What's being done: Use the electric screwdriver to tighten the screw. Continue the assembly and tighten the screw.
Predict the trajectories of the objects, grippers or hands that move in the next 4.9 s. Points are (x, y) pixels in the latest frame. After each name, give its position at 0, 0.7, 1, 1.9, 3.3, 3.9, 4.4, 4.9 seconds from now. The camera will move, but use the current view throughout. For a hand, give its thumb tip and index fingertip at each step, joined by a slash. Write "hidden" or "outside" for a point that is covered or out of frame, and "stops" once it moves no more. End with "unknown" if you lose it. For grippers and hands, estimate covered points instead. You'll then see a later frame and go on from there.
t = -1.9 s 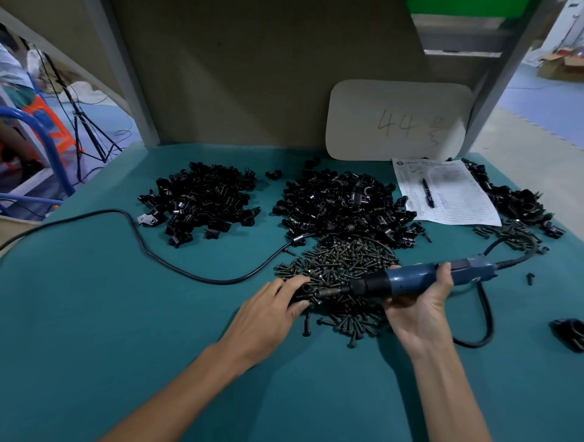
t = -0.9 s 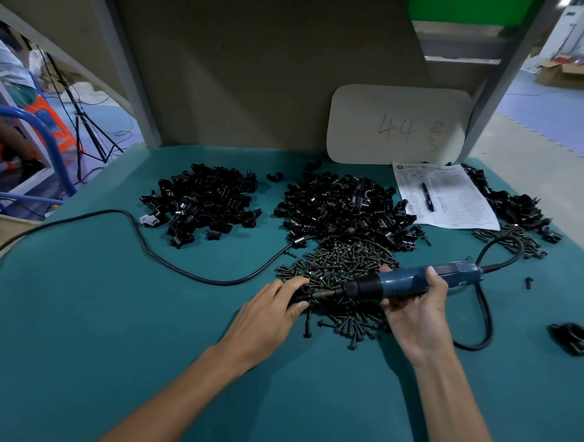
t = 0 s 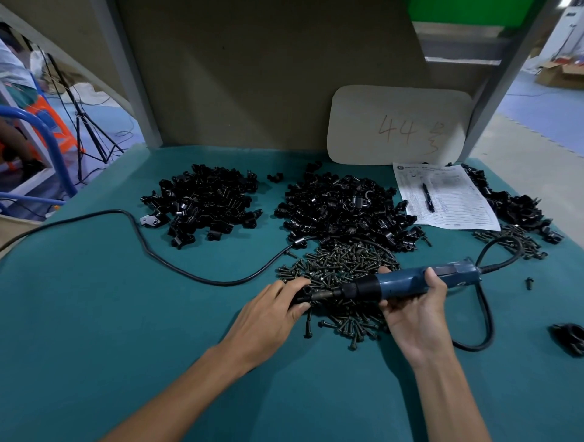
blue electric screwdriver: (401, 283) (400, 284) (401, 280) (398, 276) (442, 313) (448, 321) stops
black clamp assembly: (300, 294) (298, 293) (296, 292) (298, 292) (267, 277) (263, 283) (277, 290) (288, 299)
small dark screw: hidden hidden hidden hidden hidden hidden (311, 279) (305, 290)
left hand: (306, 301)/(307, 276) (305, 298)/(304, 277) (304, 297)/(303, 276) (305, 298)/(303, 280) (278, 275)/(275, 260) (273, 279)/(267, 290) (289, 287)/(275, 294) (301, 302)/(285, 299)
right hand: (424, 266)/(397, 267) (417, 265)/(392, 269) (436, 270)/(401, 268) (430, 265)/(396, 263) (399, 304)/(408, 289) (413, 290)/(417, 291) (316, 281)/(309, 277) (313, 289)/(305, 282)

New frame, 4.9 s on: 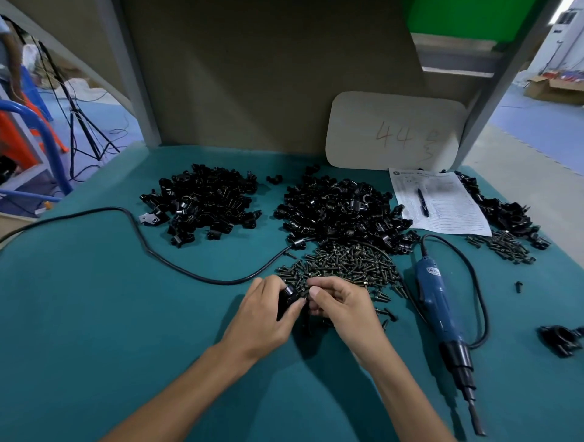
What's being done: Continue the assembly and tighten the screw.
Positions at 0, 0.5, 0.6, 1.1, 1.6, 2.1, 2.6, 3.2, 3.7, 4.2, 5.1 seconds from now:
blue electric screwdriver: (444, 321) (444, 321) (444, 321) (444, 321) (444, 321) (443, 320) (462, 302) (437, 291) (430, 276) (412, 280) (404, 286)
black clamp assembly: (288, 298) (292, 301) (293, 300) (294, 302) (297, 303) (294, 301) (294, 300) (294, 299) (294, 300) (295, 303) (302, 314)
left hand: (301, 301)/(285, 298) (306, 304)/(289, 305) (307, 302)/(290, 302) (304, 307)/(294, 300) (308, 311)/(297, 300) (310, 305)/(296, 299) (311, 306)/(296, 300) (308, 304)/(294, 298) (309, 304)/(295, 297) (312, 307)/(296, 299) (320, 317)/(299, 316)
right hand: (313, 289)/(306, 281) (309, 294)/(301, 287) (309, 293)/(301, 287) (306, 294)/(308, 301) (304, 285)/(320, 312) (404, 305)/(435, 283) (437, 289)/(442, 278) (413, 267)/(421, 271) (431, 244)/(418, 259) (445, 254)/(410, 265) (432, 263)/(395, 270)

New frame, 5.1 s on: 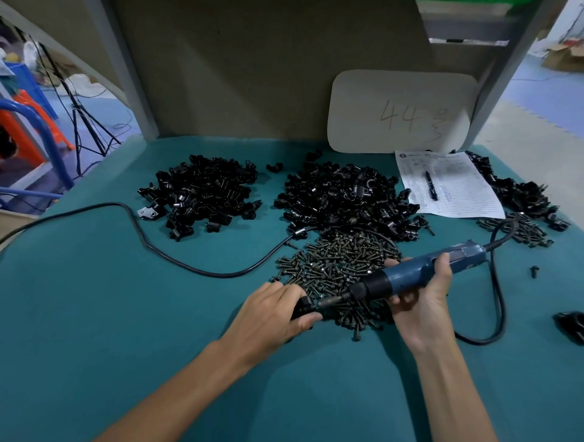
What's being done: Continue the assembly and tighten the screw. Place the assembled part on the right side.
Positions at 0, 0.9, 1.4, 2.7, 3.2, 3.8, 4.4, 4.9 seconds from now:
blue electric screwdriver: (408, 275) (407, 277) (405, 278) (478, 265) (468, 297) (462, 311) (455, 305) (455, 305)
black clamp assembly: (302, 306) (303, 307) (303, 307) (295, 317) (298, 314) (297, 311) (297, 308) (386, 281)
left hand: (320, 309)/(299, 308) (321, 314)/(299, 309) (320, 312)/(300, 307) (309, 310)/(295, 315) (312, 307)/(297, 309) (312, 306)/(295, 308) (314, 305)/(299, 301) (316, 310)/(298, 271)
right hand: (439, 250)/(400, 258) (433, 253)/(403, 261) (429, 253)/(402, 261) (505, 232)/(472, 243) (443, 275)/(448, 291) (435, 287)/(469, 281) (386, 259)/(393, 248) (362, 275)/(371, 270)

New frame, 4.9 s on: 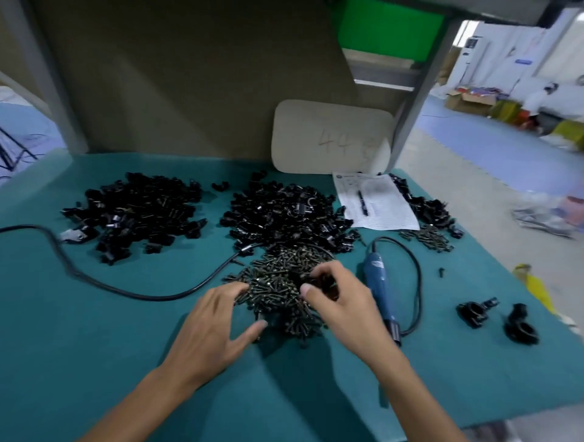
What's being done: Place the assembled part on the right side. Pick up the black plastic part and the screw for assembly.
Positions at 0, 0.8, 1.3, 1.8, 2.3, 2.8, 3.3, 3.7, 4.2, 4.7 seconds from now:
black clamp assembly: (319, 285) (497, 303) (495, 296) stops
black plastic clamp half: hidden hidden hidden hidden (223, 234) (233, 260) (242, 290) (247, 287) stops
black plastic clamp piece: hidden hidden hidden hidden (271, 232) (253, 263) (258, 284) (261, 279) stops
left hand: (263, 323)/(246, 286) (260, 317)/(250, 294) (212, 265)/(213, 264) (189, 236)/(196, 209) (221, 236)/(228, 229) (245, 261)/(240, 252) (262, 293)/(262, 273) (263, 288)/(266, 267) (265, 287)/(267, 271) (268, 285)/(273, 264)
right hand: (305, 285)/(312, 279) (473, 304)/(501, 305) (354, 238)/(360, 227) (240, 239)/(243, 234) (270, 232)/(263, 234) (254, 268)/(243, 263) (266, 295)/(260, 274) (270, 287)/(264, 273) (271, 286)/(264, 274) (274, 286)/(265, 272)

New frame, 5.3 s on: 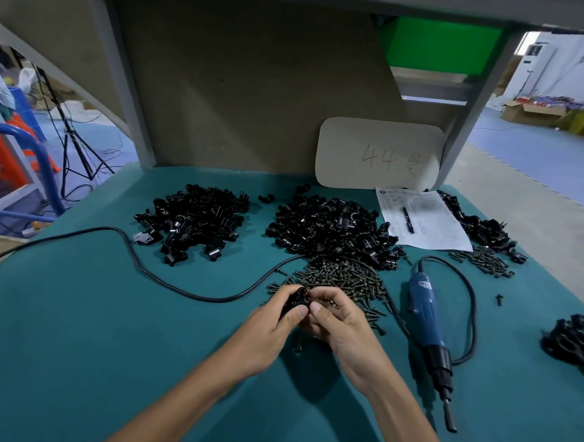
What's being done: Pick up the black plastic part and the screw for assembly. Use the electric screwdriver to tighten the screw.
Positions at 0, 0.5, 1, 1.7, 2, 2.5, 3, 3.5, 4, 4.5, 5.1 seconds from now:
blue electric screwdriver: (432, 329) (432, 329) (432, 329) (432, 329) (432, 329) (432, 329) (432, 329) (431, 331) (423, 309) (395, 301) (399, 304)
black plastic clamp half: (292, 303) (276, 302) (281, 307) (282, 306) (282, 307) (283, 310) (284, 309) (283, 309) (285, 309) (293, 315) (293, 318)
black plastic clamp piece: (303, 296) (283, 295) (287, 300) (289, 299) (292, 301) (291, 304) (291, 303) (290, 302) (292, 303) (300, 310) (302, 313)
small dark screw: hidden hidden hidden (320, 286) (301, 305) (297, 305) (296, 303) hidden hidden hidden hidden
left hand: (304, 305)/(309, 292) (288, 306)/(287, 287) (290, 310)/(289, 289) (290, 311)/(290, 290) (290, 312)/(289, 291) (292, 312)/(292, 293) (292, 314)/(293, 293) (292, 313)/(293, 293) (294, 315)/(293, 295) (299, 321)/(301, 298) (302, 324)/(304, 305)
right hand: (310, 304)/(305, 296) (329, 281)/(327, 273) (342, 270)/(334, 270) (324, 280)/(324, 285) (307, 307)/(302, 300) (301, 305)/(295, 298) (299, 297)/(304, 319) (407, 316)/(438, 304) (430, 289)/(413, 293) (422, 286)/(385, 286) (429, 291)/(383, 293)

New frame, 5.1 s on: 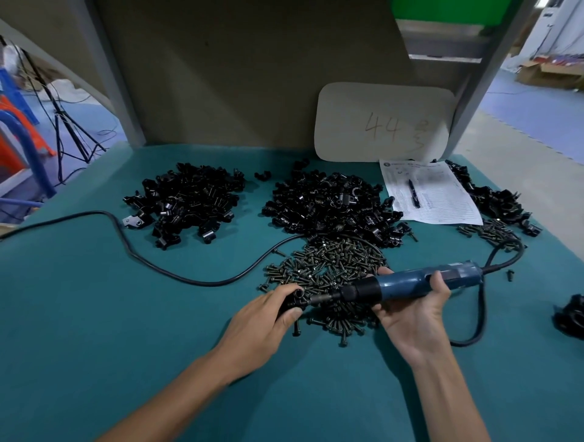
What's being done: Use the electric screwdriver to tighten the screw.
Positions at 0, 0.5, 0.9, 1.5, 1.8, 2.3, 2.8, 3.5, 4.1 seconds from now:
blue electric screwdriver: (403, 284) (402, 283) (400, 284) (396, 284) (398, 286) (396, 286) (395, 286) stops
right hand: (436, 270)/(386, 273) (433, 265)/(399, 272) (429, 268)/(398, 271) (421, 267)/(386, 266) (425, 267)/(391, 263) (421, 267)/(385, 268) (416, 267)/(384, 267) stops

